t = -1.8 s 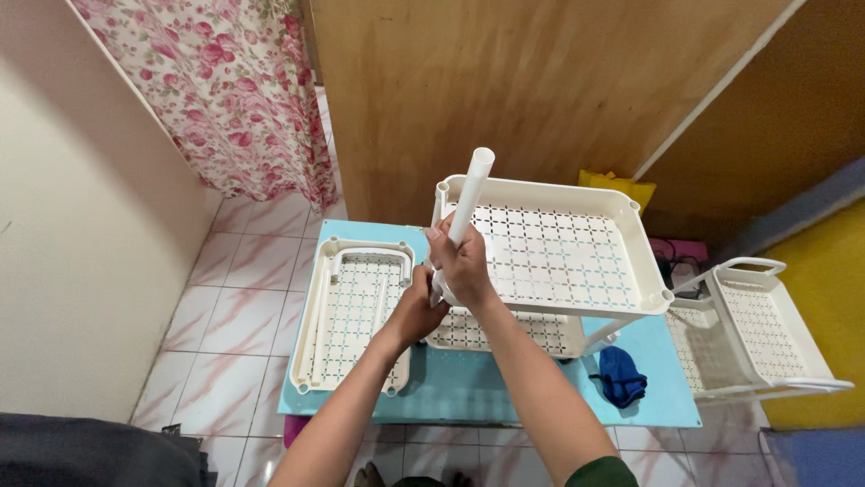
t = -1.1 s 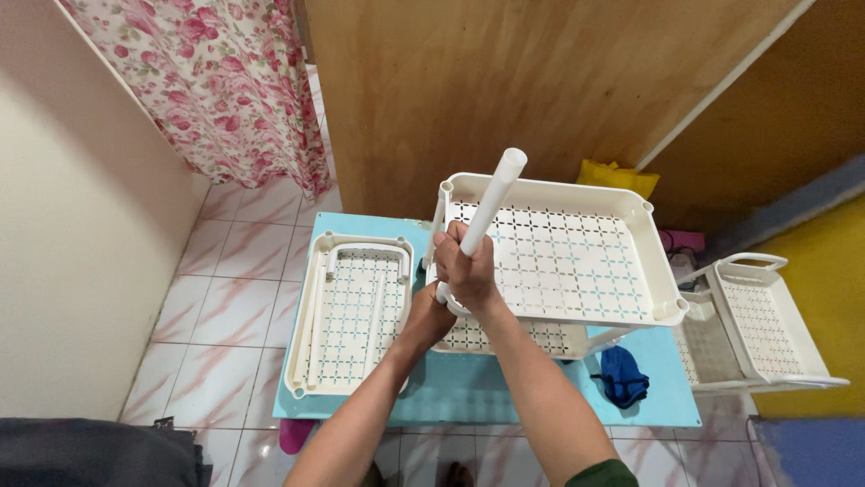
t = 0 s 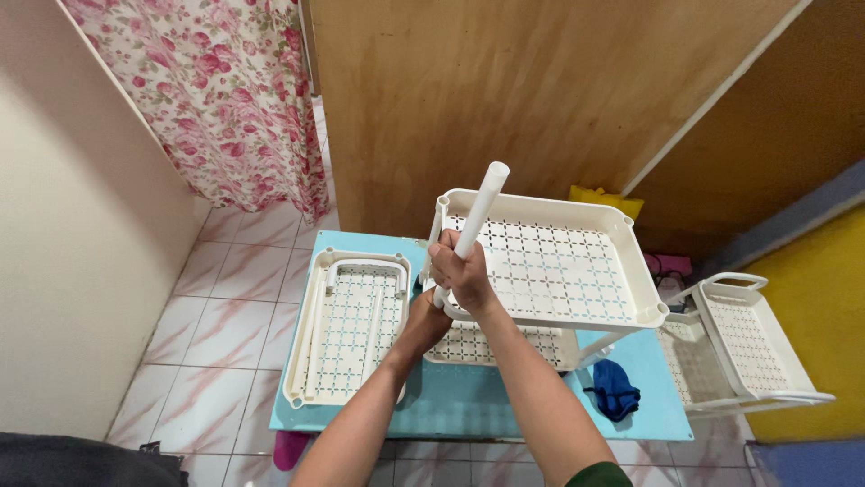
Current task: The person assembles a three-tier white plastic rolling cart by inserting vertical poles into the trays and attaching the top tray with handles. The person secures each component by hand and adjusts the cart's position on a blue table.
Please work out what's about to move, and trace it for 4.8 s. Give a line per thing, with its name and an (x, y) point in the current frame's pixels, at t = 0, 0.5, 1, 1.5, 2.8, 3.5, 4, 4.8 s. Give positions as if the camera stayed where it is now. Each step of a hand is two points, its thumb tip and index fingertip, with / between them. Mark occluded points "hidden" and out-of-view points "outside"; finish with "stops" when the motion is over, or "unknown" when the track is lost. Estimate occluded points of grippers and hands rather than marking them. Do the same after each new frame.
white plastic pole: (470, 230) (472, 234) (480, 234) (481, 226) (468, 212) stops
white plastic pole: (372, 335) (372, 335) (372, 335) (372, 335) (378, 326) (560, 409) (668, 314) (786, 227)
left hand: (454, 305)/(456, 303) (436, 307)/(422, 262) (477, 254)/(470, 275) (480, 255)/(474, 276) (391, 379)/(380, 371) (538, 473)/(537, 452) (613, 407)/(610, 388) (708, 332)/(691, 315)
right hand: (434, 247)/(450, 261) (459, 319)/(472, 293) (456, 320)/(471, 318) (461, 317)/(475, 313) (472, 387)/(477, 373) (563, 423)/(560, 402) (667, 344)/(657, 324) (781, 256)/(772, 233)

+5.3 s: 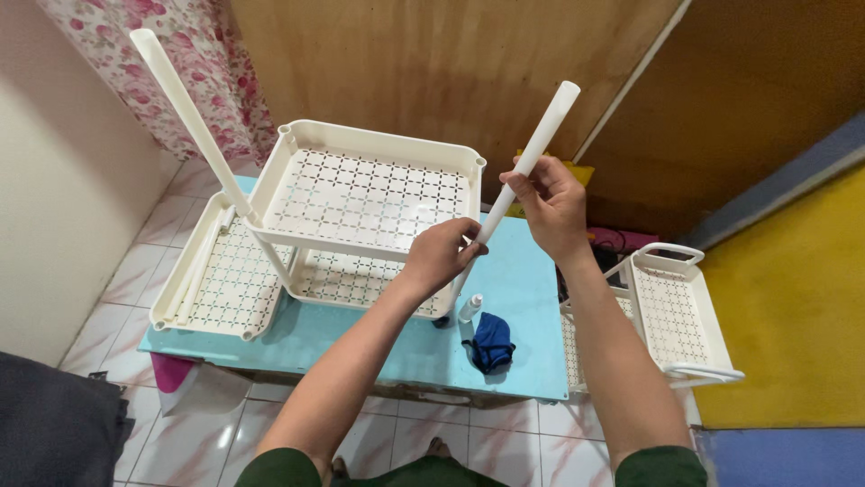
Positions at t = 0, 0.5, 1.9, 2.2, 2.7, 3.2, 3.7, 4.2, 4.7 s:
white plastic pole: (524, 164) (524, 172) (512, 189) (513, 194) (506, 182) (509, 188) stops
left hand: (485, 250)/(479, 241) (483, 264)/(468, 248) (486, 260)/(469, 264) (486, 262)/(468, 267) (485, 261)/(465, 260) (419, 285)/(395, 240) (321, 339)/(294, 297) (285, 335)/(256, 294) (264, 227)/(235, 200)
right hand: (512, 177)/(517, 164) (507, 184)/(512, 180) (480, 213)/(490, 230) (480, 217)/(490, 233) (478, 202)/(483, 218) (497, 267)/(514, 229) (438, 366)/(469, 317) (416, 369)/(446, 327) (417, 311)/(443, 282)

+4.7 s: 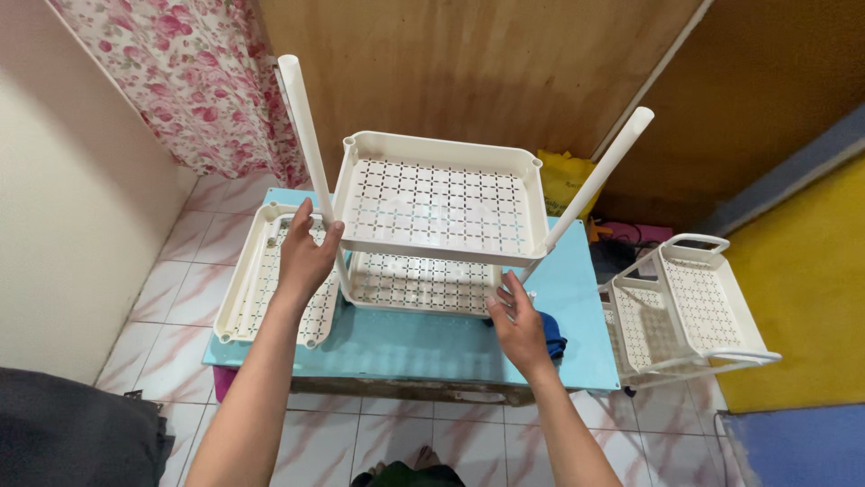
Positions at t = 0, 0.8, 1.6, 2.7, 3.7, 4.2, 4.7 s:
white plastic pole: (309, 141) (344, 184) (460, 243) (538, 241) (577, 191) (596, 154) (609, 122)
white plastic pole: (596, 179) (599, 148) (562, 101) (528, 69) (430, 56) (413, 51) (397, 53)
left hand: (340, 224)/(306, 198) (362, 260)/(354, 245) (342, 223)/(334, 209) (373, 215)/(370, 214) (407, 264)/(385, 232) (364, 207)/(344, 192) (353, 176)/(329, 159)
right hand: (491, 302)/(510, 273) (498, 260)/(514, 243) (505, 224)/(505, 208) (489, 310)/(507, 283) (474, 279)/(493, 276) (506, 252)/(522, 244) (544, 229)/(547, 216)

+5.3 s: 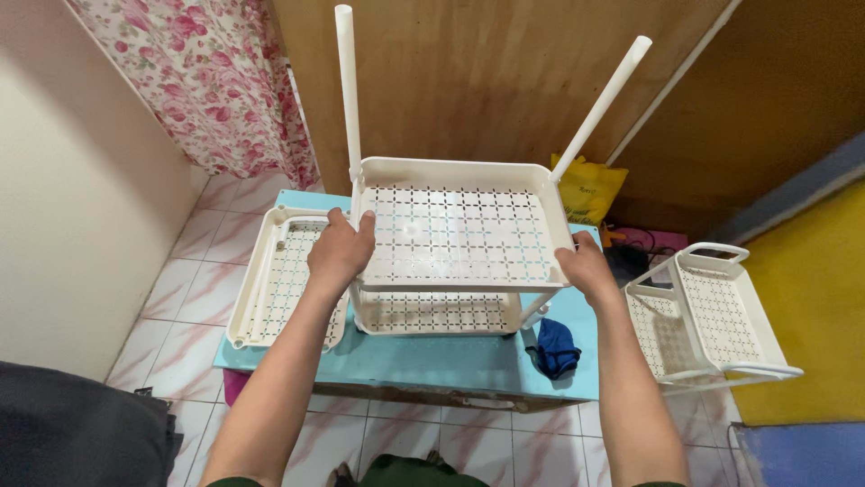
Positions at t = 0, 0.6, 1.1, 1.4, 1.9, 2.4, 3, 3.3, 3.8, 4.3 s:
white plastic pole: (599, 108) (618, 115) (616, 119) (615, 115) (602, 132) stops
white plastic pole: (259, 281) (259, 281) (259, 281) (259, 281) (259, 281) (259, 281) (259, 281) (263, 281) (268, 265) (340, 296)
left hand: (369, 217)/(336, 216) (369, 219)/(352, 225) (372, 214)/(356, 224) (366, 208)/(356, 223) (385, 262)/(360, 222) (302, 311)/(292, 291) (276, 339)/(273, 334) (274, 344)/(275, 343) (280, 330)/(277, 321) (336, 365)/(330, 344)
right hand: (559, 249)/(569, 240) (569, 262)/(582, 252) (570, 259)/(583, 252) (582, 230)/(565, 243) (544, 275)/(568, 246) (407, 332)/(409, 301) (275, 340)/(277, 331) (277, 343)/(282, 333) (282, 333)/(289, 314) (338, 328)/(342, 310)

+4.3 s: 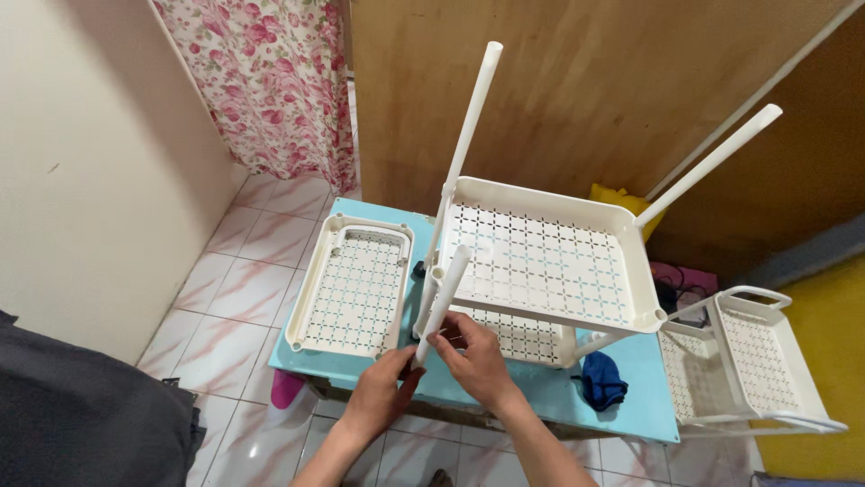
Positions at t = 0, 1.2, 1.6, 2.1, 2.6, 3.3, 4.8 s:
white plastic rolling cart: (537, 268) (537, 268) (554, 272) (559, 272) (558, 267) (558, 263) (544, 271)
white plastic pole: (441, 306) (483, 213) (481, 208) (484, 214) (486, 211) (482, 220) (473, 213)
left hand: (420, 373)/(415, 351) (446, 283)/(450, 267) (442, 267)/(448, 272) (444, 262)/(465, 274) (446, 266)/(464, 271) (445, 266)/(465, 262) (321, 332)/(313, 303)
right hand: (432, 337)/(434, 320) (466, 250)/(471, 232) (456, 235)/(465, 232) (459, 226)/(462, 239) (456, 234)/(464, 245) (452, 239)/(464, 249) (373, 345)/(386, 313)

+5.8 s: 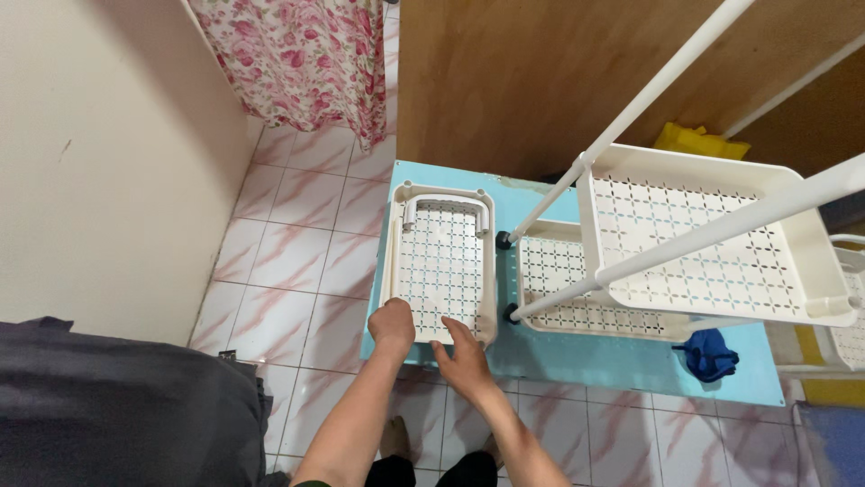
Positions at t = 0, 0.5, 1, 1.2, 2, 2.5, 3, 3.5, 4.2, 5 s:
white plastic rolling cart: (689, 246) (689, 246) (689, 246) (689, 246) (689, 246) (671, 231) (657, 225) (652, 222) stops
white plastic pole: (395, 257) (406, 256) (516, 323) (583, 332) outside outside outside outside outside outside
left hand: (400, 318)/(393, 312) (404, 313)/(395, 309) (489, 368)/(485, 345) (553, 381)/(549, 361) (799, 340)/(809, 312) (838, 329)/(842, 294) (849, 304)/(840, 287) (843, 302)/(818, 296) (848, 301)/(818, 301) (841, 305)/(812, 302)
right hand: (435, 342)/(444, 317) (448, 342)/(455, 316) (510, 354)/(512, 328) (573, 364)/(573, 343) outside outside outside outside outside outside

